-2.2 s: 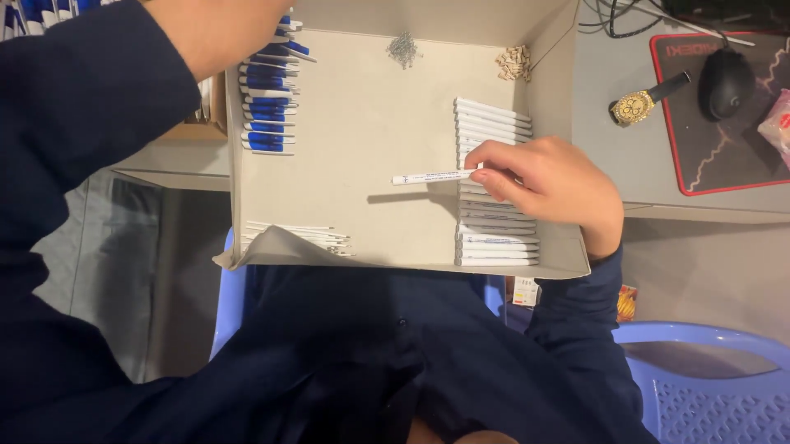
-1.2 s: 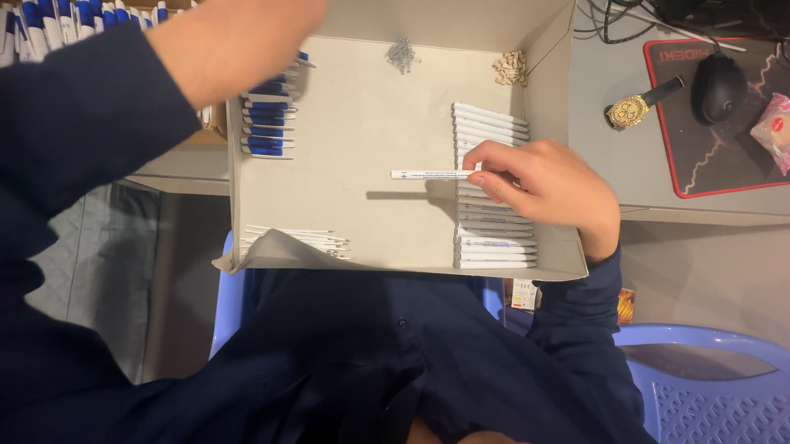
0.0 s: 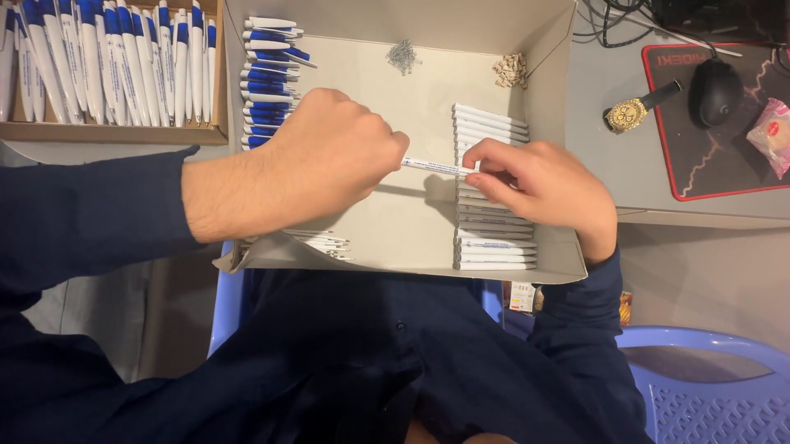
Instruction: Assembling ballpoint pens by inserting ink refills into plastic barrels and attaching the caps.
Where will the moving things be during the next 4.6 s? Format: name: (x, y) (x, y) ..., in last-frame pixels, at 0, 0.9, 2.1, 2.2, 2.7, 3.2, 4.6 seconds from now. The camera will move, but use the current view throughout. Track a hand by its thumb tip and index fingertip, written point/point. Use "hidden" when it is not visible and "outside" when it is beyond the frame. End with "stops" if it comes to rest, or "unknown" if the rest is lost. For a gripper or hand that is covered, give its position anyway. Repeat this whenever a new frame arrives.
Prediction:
white printed pen barrel: (442, 168) (467, 181) (489, 168) (492, 162) (468, 56) (423, 34) (489, 209)
thin white ink refill: hidden hidden (367, 163) (357, 166) (312, 207) (291, 224) (302, 220)
left hand: (356, 150)/(356, 166) (417, 182)/(406, 172) (294, 147)/(287, 159) (283, 144)/(278, 161) (252, 167)/(248, 181) (241, 186)/(245, 199) (141, 80)/(129, 84)
right hand: (474, 177)/(475, 171) (464, 196)/(447, 169) (488, 174)/(454, 158) (492, 171)/(458, 155) (474, 68)/(443, 55) (432, 39)/(412, 36) (479, 216)/(468, 211)

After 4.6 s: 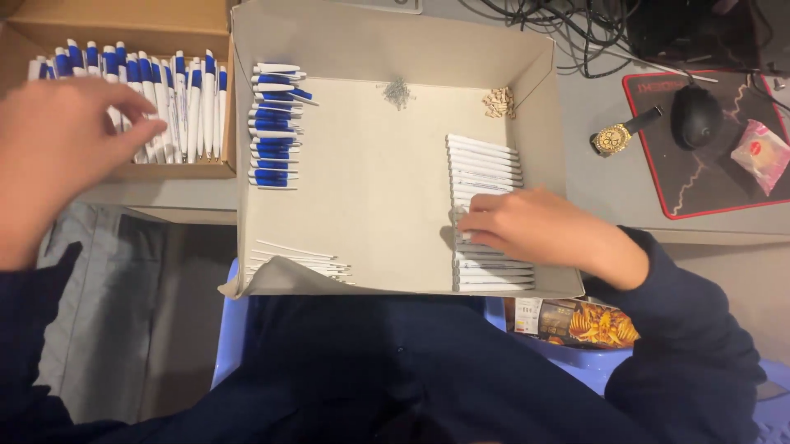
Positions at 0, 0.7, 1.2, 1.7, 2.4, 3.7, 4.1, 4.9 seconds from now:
white ballpoint pen body: hidden hidden hidden (212, 103) (169, 19) (443, 142) (446, 134) (420, 189)
blue pen cap with white clip: hidden hidden hidden (225, 73) hidden (487, 109) (468, 94) (387, 189)
left hand: (159, 120)/(148, 124) (216, 129)/(206, 137) (213, 131)/(204, 141) (195, 126)/(196, 139) (168, 72)/(166, 71) (385, 186)/(385, 174) (406, 198)/(398, 187) (380, 196)/(395, 184)
right hand: (474, 237)/(464, 232) (476, 253)/(468, 238) outside (657, 433)/outside outside/(583, 441) (453, 163)/(470, 183) (428, 168)/(405, 160) (447, 196)/(428, 191)

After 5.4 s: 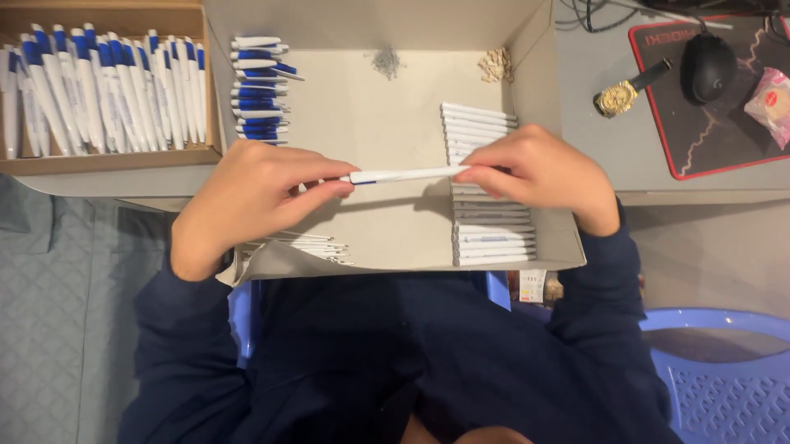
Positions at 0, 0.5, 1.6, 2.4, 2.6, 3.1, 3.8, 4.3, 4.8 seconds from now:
left hand: (339, 181)/(359, 177) (353, 194)/(369, 171) (352, 188)/(371, 173) (352, 184)/(369, 187) (350, 184)/(362, 195) (355, 183)/(352, 208) (352, 181)/(341, 216) (354, 174)/(349, 213) (359, 190)/(369, 158)
right hand: (461, 171)/(470, 188) (462, 171)/(471, 195) (459, 166)/(490, 187) (462, 164)/(482, 185) (462, 164)/(479, 185) (460, 168)/(466, 184) (460, 172)/(453, 183) (459, 171)/(444, 169) (464, 164)/(462, 185)

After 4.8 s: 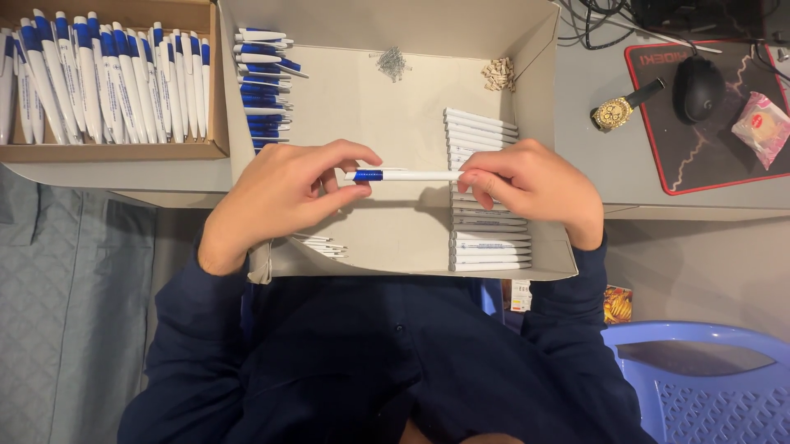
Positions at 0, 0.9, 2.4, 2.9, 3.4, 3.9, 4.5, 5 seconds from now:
left hand: (363, 193)/(375, 161) (362, 188)/(374, 185) (360, 185)/(352, 213) (366, 199)/(374, 165) (357, 192)/(370, 178) (361, 191)/(372, 186) (361, 183)/(357, 210) (361, 184)/(351, 216)

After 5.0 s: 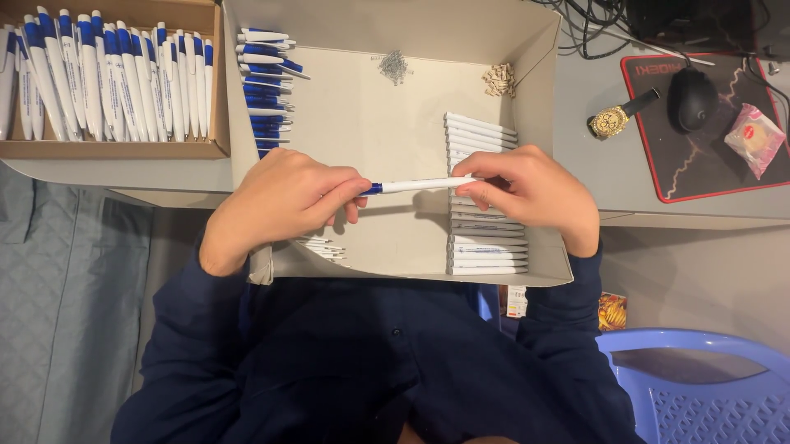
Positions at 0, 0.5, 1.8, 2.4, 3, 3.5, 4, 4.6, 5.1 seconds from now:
blue pen cap with white clip: (373, 189) (367, 178) (367, 184) (375, 186) (362, 178) (363, 182) (375, 186) (373, 191) (365, 170)
left hand: (362, 185)/(351, 217) (369, 199)/(378, 178) (365, 192)/(368, 192) (361, 184)/(353, 209) (367, 200)/(372, 170) (364, 194)/(369, 180) (367, 184)/(359, 208) (366, 183)/(356, 214) (369, 203)/(378, 165)
right hand: (464, 185)/(453, 186) (463, 175)/(458, 192) (461, 181)/(455, 195) (462, 186)/(454, 193) (463, 177)/(463, 196) (463, 176)/(467, 199) (462, 182)/(461, 195) (463, 190)/(456, 186) (467, 174)/(467, 197)

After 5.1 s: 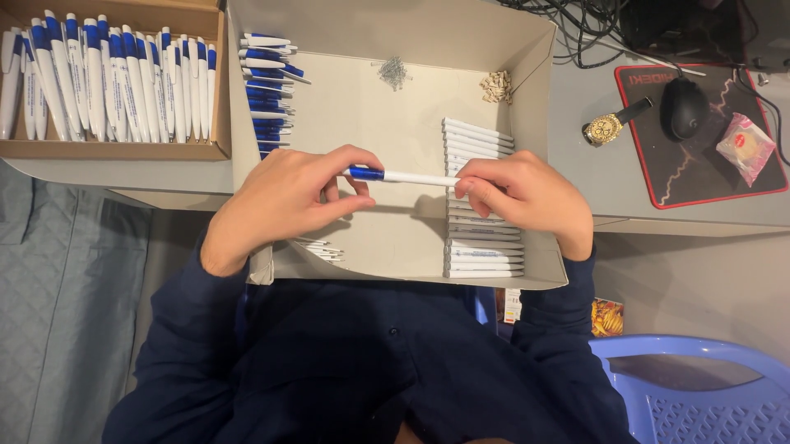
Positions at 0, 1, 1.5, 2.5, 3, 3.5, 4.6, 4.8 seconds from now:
white ballpoint pen body: (409, 178) (411, 183) (416, 187) (406, 189) (406, 187) (412, 183) (438, 156) (439, 158)
blue pen cap with white clip: (364, 174) (365, 182) (370, 187) (363, 189) (363, 188) (364, 183) (332, 133) (310, 111)
left hand: (367, 206)/(377, 169) (368, 193)/(376, 191) (367, 190)/(361, 207) (366, 199)/(376, 185) (364, 196)/(374, 185) (364, 189)/(370, 195) (336, 146)/(340, 125) (319, 122)/(333, 93)
right hand: (464, 178)/(464, 201) (464, 186)/(454, 190) (463, 191)/(454, 186) (464, 182)/(453, 193) (463, 181)/(454, 190) (462, 183)/(454, 178) (470, 172)/(469, 168) (471, 172)/(470, 167)

